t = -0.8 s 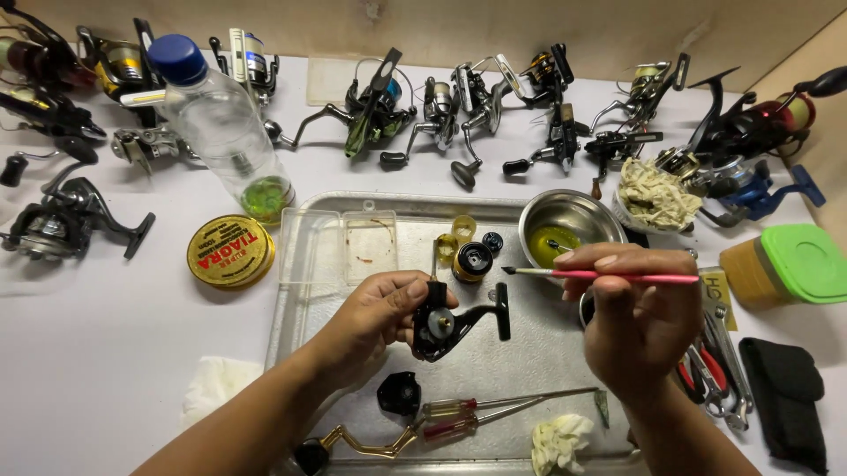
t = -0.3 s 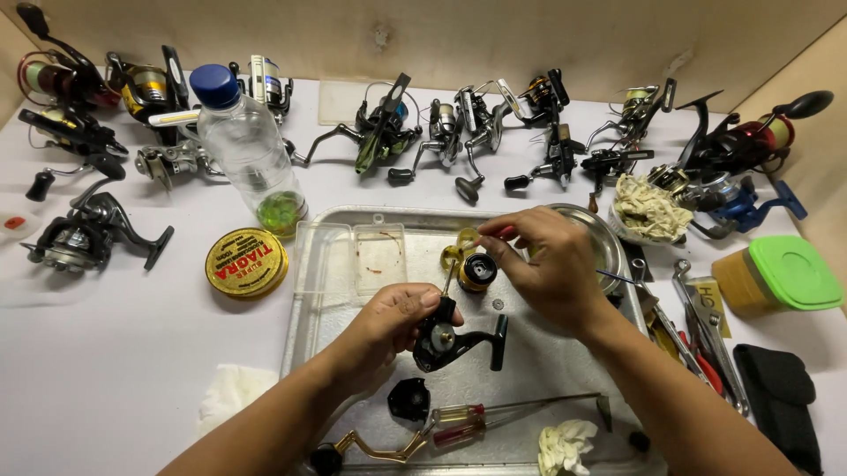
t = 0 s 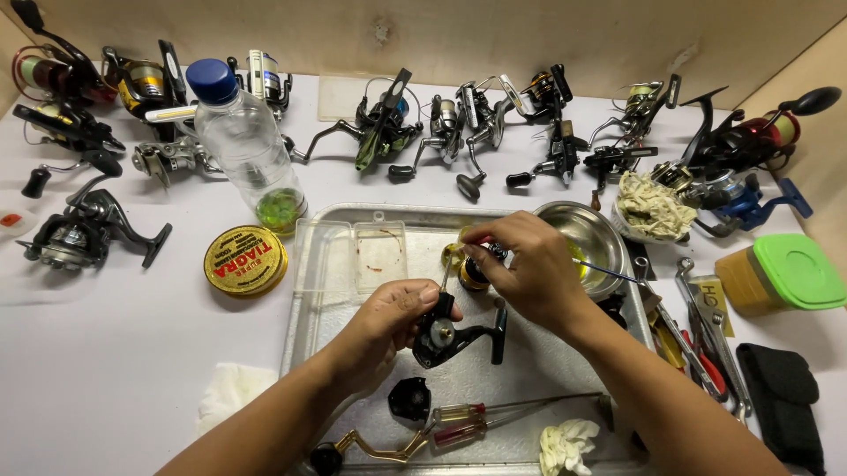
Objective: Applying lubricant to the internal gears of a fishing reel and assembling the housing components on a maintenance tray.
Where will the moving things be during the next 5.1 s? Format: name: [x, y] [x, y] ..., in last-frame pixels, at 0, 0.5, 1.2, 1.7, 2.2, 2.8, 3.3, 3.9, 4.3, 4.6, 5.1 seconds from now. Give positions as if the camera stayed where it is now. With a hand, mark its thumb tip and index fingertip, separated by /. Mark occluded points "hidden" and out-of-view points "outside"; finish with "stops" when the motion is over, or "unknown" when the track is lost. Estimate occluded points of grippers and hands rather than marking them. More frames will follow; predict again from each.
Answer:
black fishing reel body: [446, 337] [450, 328] [455, 332] [457, 332] [460, 323] [467, 327] [467, 322] [467, 358] [466, 379] [465, 391] [463, 393]
pink-handled brush: [532, 235] [575, 238] [532, 328] [529, 337] [518, 350] [589, 305] [571, 323] [609, 259] [561, 291] [527, 313] [509, 334]
left hand: [437, 293]/[458, 317] [436, 289]/[459, 308] [440, 291]/[465, 311] [444, 292]/[467, 311] [446, 291]/[453, 310] [451, 299]/[459, 316] [450, 297]/[450, 312] [455, 321]/[486, 333] [466, 345]/[494, 359] [470, 361]/[495, 377] [473, 360]/[441, 382]
right hand: [465, 250]/[464, 240] [575, 244]/[572, 238] [530, 333]/[526, 326] [525, 344]/[522, 335] [512, 359]/[509, 346] [595, 310]/[588, 301] [571, 330]/[566, 317] [599, 258]/[582, 256] [512, 312]/[501, 304] [501, 346]/[488, 323] [490, 353]/[480, 352]

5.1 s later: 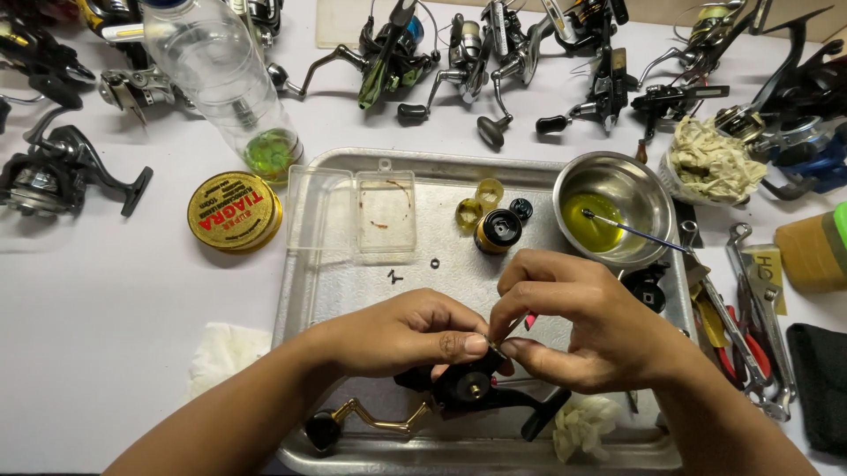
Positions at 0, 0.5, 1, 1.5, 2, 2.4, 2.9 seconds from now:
pink-handled brush: [532, 317] [527, 315] [527, 316] [531, 317] [527, 318] [528, 318] [561, 295]
left hand: [485, 347]/[446, 368] [487, 344]/[453, 372] [489, 347]/[451, 370] [486, 344]/[453, 372] [487, 343]/[449, 367] [488, 344]/[445, 367] [484, 341]/[501, 371]
right hand: [507, 340]/[494, 337] [501, 338]/[496, 336] [503, 338]/[496, 338] [503, 340]/[493, 337] [501, 336]/[496, 336] [500, 338]/[496, 340] [511, 335]/[500, 315]

